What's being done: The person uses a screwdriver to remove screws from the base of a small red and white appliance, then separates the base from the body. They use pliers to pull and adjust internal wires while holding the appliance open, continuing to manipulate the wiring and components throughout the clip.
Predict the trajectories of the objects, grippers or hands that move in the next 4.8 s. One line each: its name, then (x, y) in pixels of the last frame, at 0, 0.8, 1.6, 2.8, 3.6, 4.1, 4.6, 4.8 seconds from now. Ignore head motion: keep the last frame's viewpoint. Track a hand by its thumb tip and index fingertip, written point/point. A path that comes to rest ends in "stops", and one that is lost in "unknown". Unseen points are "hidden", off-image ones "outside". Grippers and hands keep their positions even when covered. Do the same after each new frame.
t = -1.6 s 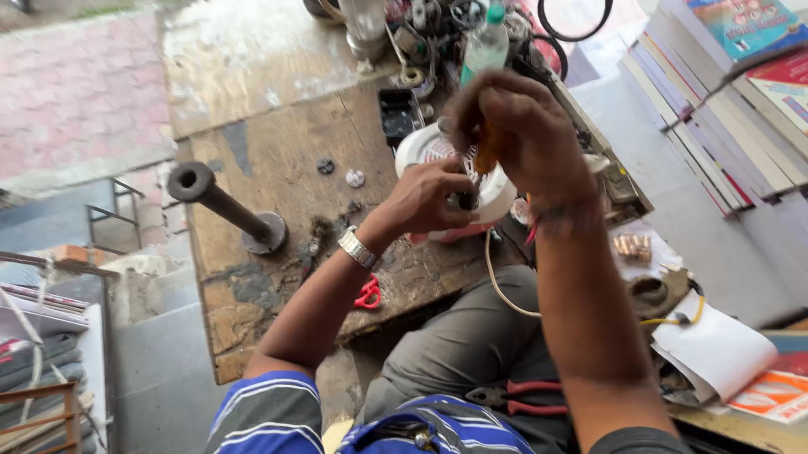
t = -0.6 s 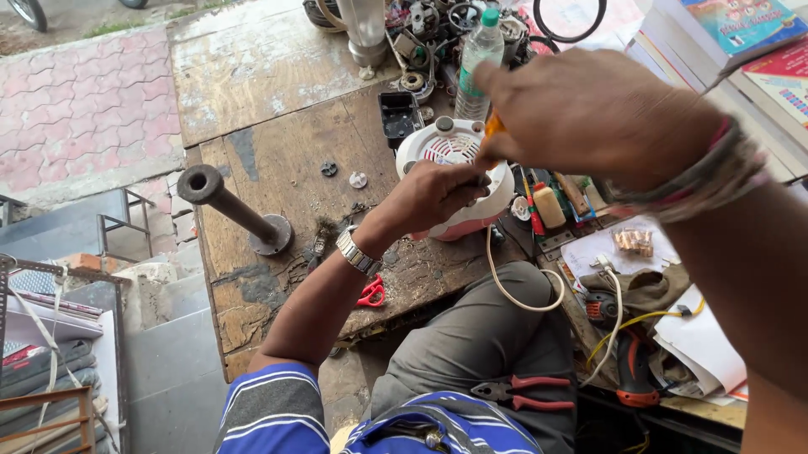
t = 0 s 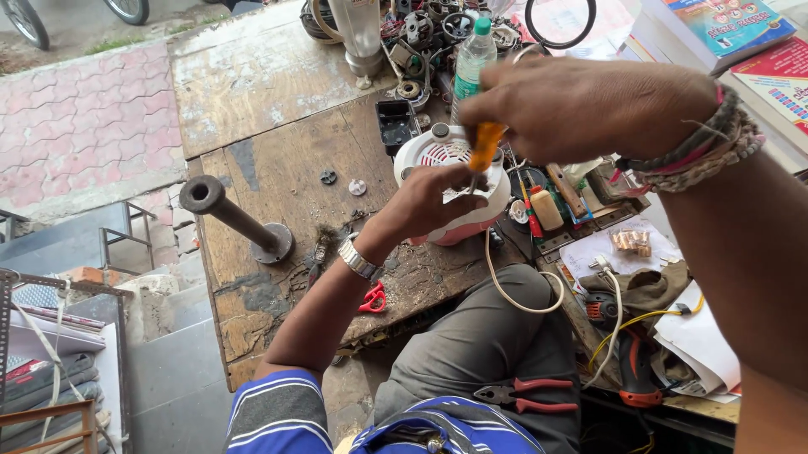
orange-handled screwdriver: (482, 151) (481, 148) (480, 153) (597, 109) (575, 116) (512, 124) (504, 145) (495, 162)
red and white appliance body: (454, 228) (454, 227) (452, 227) (457, 219) (435, 221) (436, 222) stops
white vented appliance base cover: (451, 173) (450, 172) (450, 172) (446, 160) (435, 163) stops
left hand: (481, 203)/(482, 182) (485, 190)/(478, 172) (482, 193)/(487, 166) (457, 221)/(439, 192) (460, 186)/(453, 191) (470, 182)/(458, 182) (475, 202)/(471, 182) (478, 206)/(471, 185)
right hand: (497, 148)/(470, 136) (491, 145)/(469, 129) (474, 149)/(467, 129) (609, 108)/(668, 40) (575, 114)/(625, 51) (489, 121)/(517, 70) (532, 77)/(511, 98) (534, 82)/(518, 120)

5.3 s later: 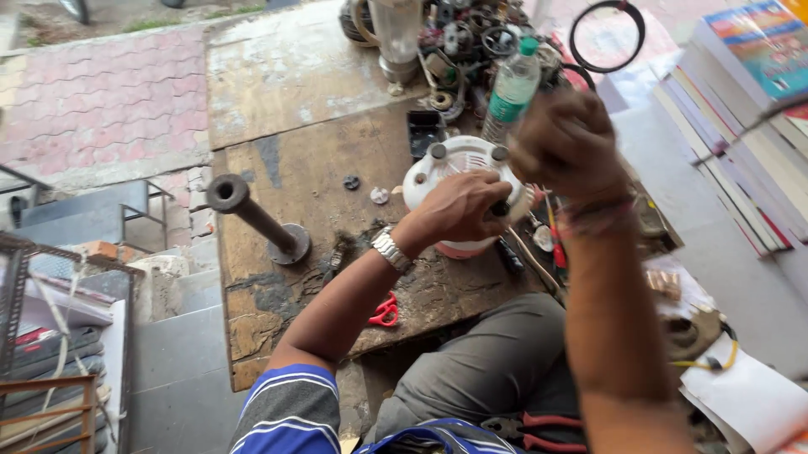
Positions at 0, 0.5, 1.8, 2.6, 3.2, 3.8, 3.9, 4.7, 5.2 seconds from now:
orange-handled screwdriver: (521, 193) (541, 182) (542, 166) (528, 191) (536, 151) (538, 153) (535, 158) (527, 161) (534, 151)
left hand: (506, 226)/(496, 202) (514, 222)/(501, 200) (514, 224)/(503, 204) (512, 224)/(514, 209) (509, 221)/(506, 211) (503, 217)/(501, 206) (501, 219)/(498, 210) (496, 220)/(498, 208) (495, 219)/(493, 204)
right hand: (544, 104)/(532, 135) (598, 102)/(568, 115) (586, 99)/(568, 105) (581, 103)/(570, 129) (541, 101)/(521, 115) (527, 128)/(543, 112) (536, 141)/(553, 123) (525, 139)/(538, 131) (512, 156)/(506, 127)

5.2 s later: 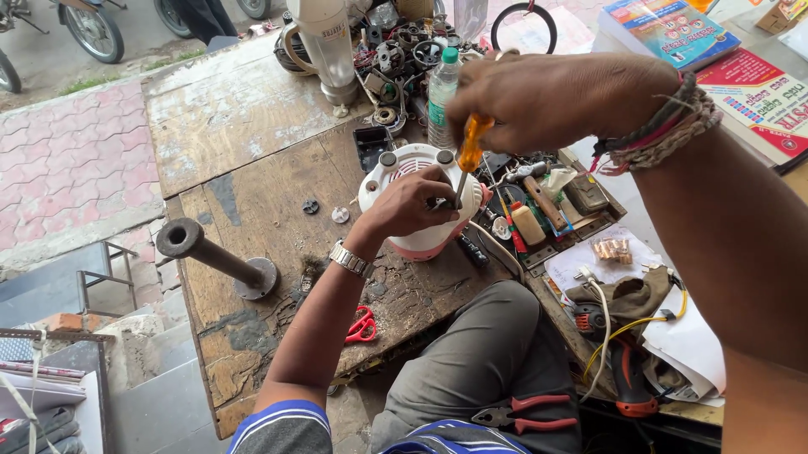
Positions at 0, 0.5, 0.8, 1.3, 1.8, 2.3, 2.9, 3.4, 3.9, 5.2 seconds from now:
orange-handled screwdriver: (471, 149) (470, 158) (466, 142) (464, 160) (459, 150) (522, 111) (509, 128) (497, 146) (460, 153) (433, 157)
red and white appliance body: (419, 243) (420, 244) (417, 243) (417, 242) (421, 243) (432, 239) (428, 237) (434, 236) (429, 235) (436, 238)
left hand: (455, 219)/(451, 205) (452, 218)/(450, 204) (448, 217)/(449, 204) (446, 216)/(450, 205) (420, 214)/(428, 197) (410, 243)/(411, 201) (434, 213)/(423, 211) (429, 212)/(427, 209) (425, 212)/(437, 207) (435, 229)/(434, 208)
right hand: (450, 156)/(442, 131) (454, 130)/(468, 108) (436, 142)/(434, 107) (451, 131)/(469, 112) (447, 137)/(438, 102) (506, 112)/(553, 41) (489, 132)/(539, 64) (473, 152)/(514, 95) (430, 171)/(449, 111) (420, 118)/(398, 127)

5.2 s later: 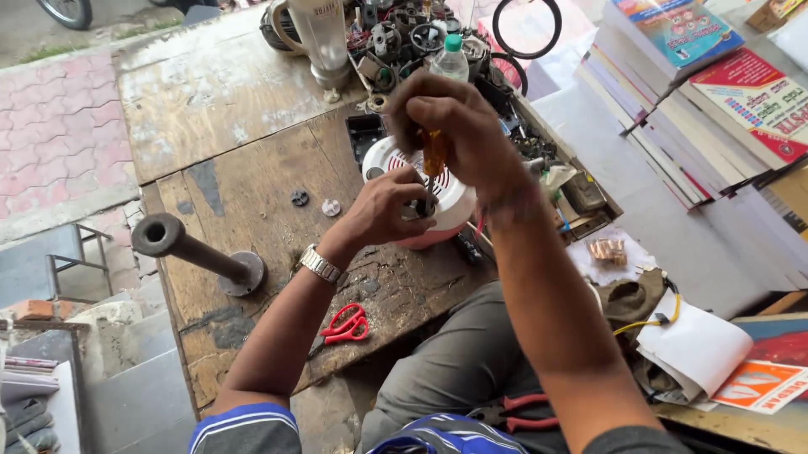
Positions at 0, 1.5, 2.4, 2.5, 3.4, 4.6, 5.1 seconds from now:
orange-handled screwdriver: (433, 154) (428, 165) (432, 163) (437, 152) (435, 157) (430, 155) (422, 110)
right hand: (421, 111)/(397, 120) (413, 137)/(442, 119) (411, 152)/(396, 126) (411, 161)/(401, 110) (413, 138)/(437, 112) (405, 132)/(423, 106) (397, 125)/(411, 68)

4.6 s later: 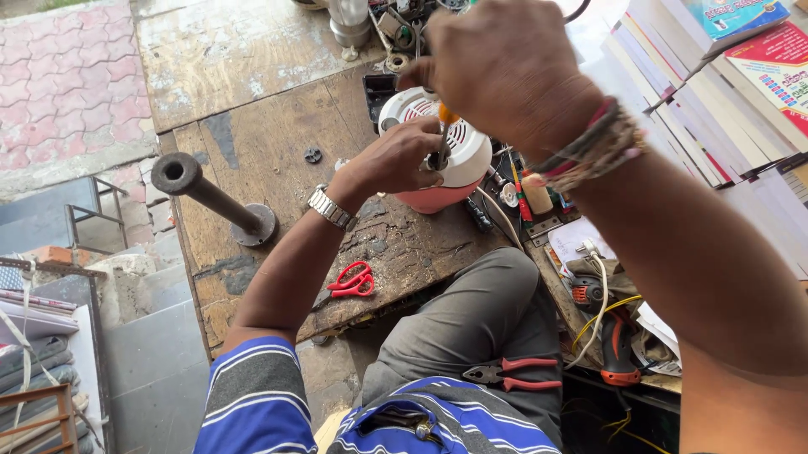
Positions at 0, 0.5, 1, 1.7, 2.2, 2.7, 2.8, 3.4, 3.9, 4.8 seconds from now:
orange-handled screwdriver: (447, 113) (442, 64) (436, 70) (494, 111) (504, 217) (602, 89) (593, 90) (591, 71) (568, 67) (574, 69)
red and white appliance body: (436, 195) (435, 194) (435, 197) (434, 197) (439, 203) (415, 213) stops
white vented appliance base cover: (434, 132) (433, 130) (431, 134) (430, 128) (432, 139) (406, 155) stops
left hand: (437, 180)/(442, 158) (438, 174)/(445, 152) (437, 179)/(440, 155) (435, 175)/(437, 154) (417, 198)/(425, 167) (370, 175)/(379, 164) (418, 154)/(412, 139) (455, 123)/(453, 122) (443, 130)/(443, 127) (457, 143)/(453, 130)
right hand: (424, 87)/(444, 62) (416, 77)/(435, 17) (417, 84)/(439, 39) (515, 164)/(488, 166) (509, 242)/(493, 236) (533, 107)/(532, 104) (524, 108)/(522, 106) (522, 95)/(521, 94) (506, 93)/(502, 93) (516, 91)/(513, 90)

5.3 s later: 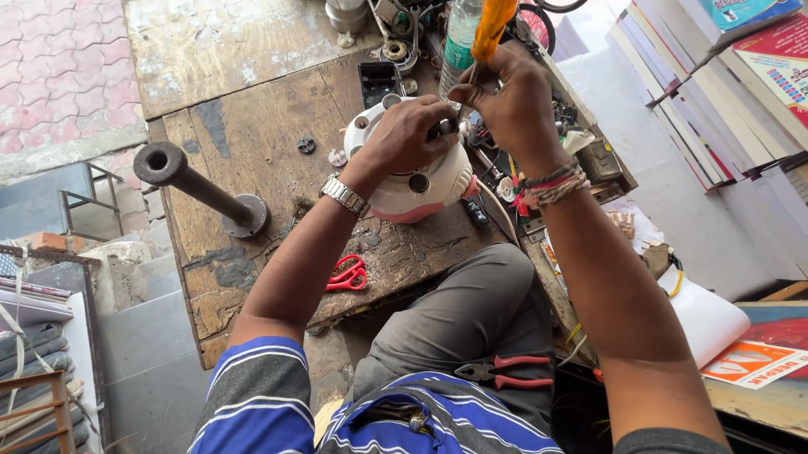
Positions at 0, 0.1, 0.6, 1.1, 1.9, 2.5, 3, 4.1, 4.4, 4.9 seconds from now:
orange-handled screwdriver: (487, 40) (493, 40) (487, 33) (489, 34) (481, 59) (474, 35) (451, 8) (506, 183) (481, 179) (481, 179)
red and white appliance body: (412, 206) (413, 205) (414, 206) (415, 205) (434, 202) (433, 199) (420, 203) (413, 204) (413, 204) (425, 213)
white vented appliance base cover: (403, 145) (403, 144) (406, 146) (407, 145) (406, 144) (407, 145) (401, 143) (409, 134) (413, 132) (411, 140)
left hand: (455, 141)/(452, 120) (455, 142)/(452, 122) (464, 134)/(460, 113) (470, 124)/(466, 112) (439, 208)/(429, 174) (437, 199)/(430, 169) (429, 190)/(420, 162) (415, 176)/(415, 140) (422, 176)/(421, 142) (406, 205)/(417, 167)
right hand: (455, 88)/(467, 76) (457, 85)/(468, 75) (471, 82)/(469, 51) outside outside outside (447, 24)/(445, 4) (481, 169)/(479, 162) (444, 211)/(474, 176) (417, 231)/(452, 164)

